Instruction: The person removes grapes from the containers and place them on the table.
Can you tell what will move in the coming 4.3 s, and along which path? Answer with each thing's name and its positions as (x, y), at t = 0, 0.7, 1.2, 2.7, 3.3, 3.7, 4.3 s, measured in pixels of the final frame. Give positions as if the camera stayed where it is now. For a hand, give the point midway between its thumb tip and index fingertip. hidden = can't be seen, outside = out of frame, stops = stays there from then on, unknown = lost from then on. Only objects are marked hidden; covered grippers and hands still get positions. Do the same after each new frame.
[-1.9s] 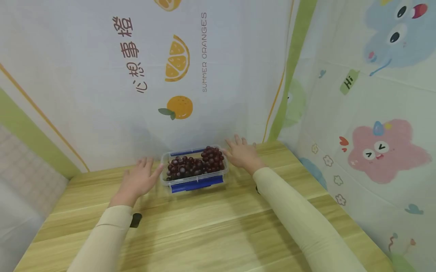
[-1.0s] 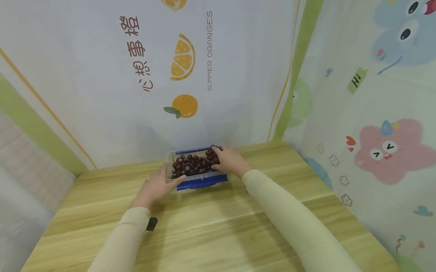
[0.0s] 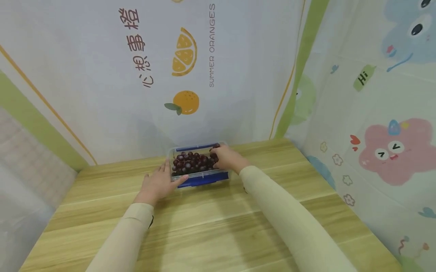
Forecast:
large dark red grape bunch: (215, 156) (214, 154) (216, 148) (221, 169) (231, 175) (245, 159) (243, 161)
right hand: (208, 160) (210, 155) (213, 144) (221, 163) (232, 170) (245, 154) (242, 154)

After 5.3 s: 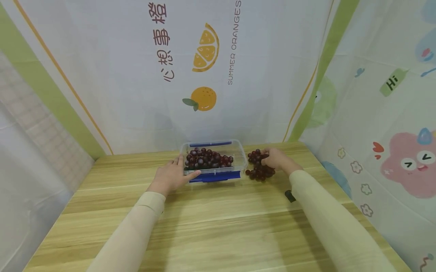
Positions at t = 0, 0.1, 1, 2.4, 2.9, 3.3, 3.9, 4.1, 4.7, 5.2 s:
right hand: (258, 158) (258, 156) (233, 140) (193, 152) (190, 158) (192, 159) (198, 153) stops

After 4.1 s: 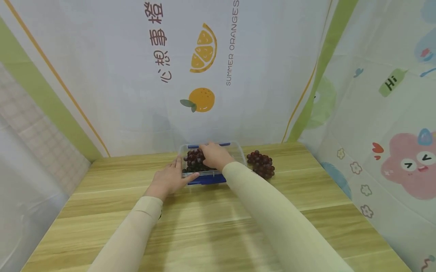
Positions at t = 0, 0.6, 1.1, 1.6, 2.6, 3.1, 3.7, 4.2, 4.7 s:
dark purple grape bunch: (197, 157) (195, 160) (197, 158) (199, 151) (203, 145) (209, 141) (224, 136) (242, 132) (261, 131)
right hand: (198, 155) (195, 157) (196, 157) (198, 150) (199, 141) (203, 135) (220, 128) (238, 124) (260, 123)

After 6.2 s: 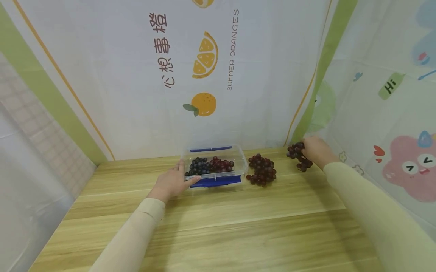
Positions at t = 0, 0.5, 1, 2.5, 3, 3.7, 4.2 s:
dark purple grape bunch: (300, 155) (301, 160) (307, 164) (304, 164) (302, 165) (307, 166) (307, 166)
right hand: (301, 151) (301, 154) (308, 157) (303, 165) (303, 165) (291, 144) (271, 136)

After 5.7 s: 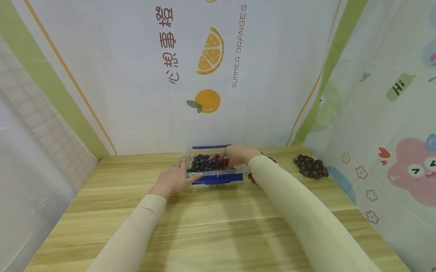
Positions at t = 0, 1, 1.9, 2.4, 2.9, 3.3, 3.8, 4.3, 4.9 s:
loose red grape bunch: (221, 162) (221, 161) (224, 161) (230, 161) (235, 155) (236, 153) (238, 151) (242, 152) (254, 158)
right hand: (220, 165) (222, 166) (222, 167) (225, 163) (232, 153) (233, 151) (236, 151) (243, 151) (258, 159)

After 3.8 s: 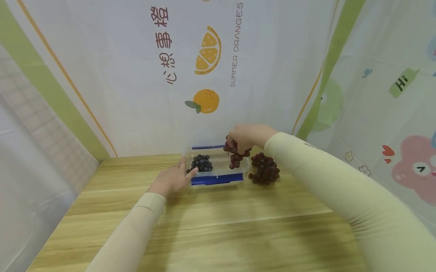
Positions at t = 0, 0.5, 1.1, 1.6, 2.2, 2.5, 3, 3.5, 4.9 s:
loose red grape bunch: (236, 151) (241, 152) (252, 158) (258, 172) (271, 190) (274, 199) (275, 208) (275, 215) (272, 219)
right hand: (235, 151) (242, 151) (256, 159) (264, 176) (274, 192) (276, 200) (279, 210) (283, 219) (264, 223)

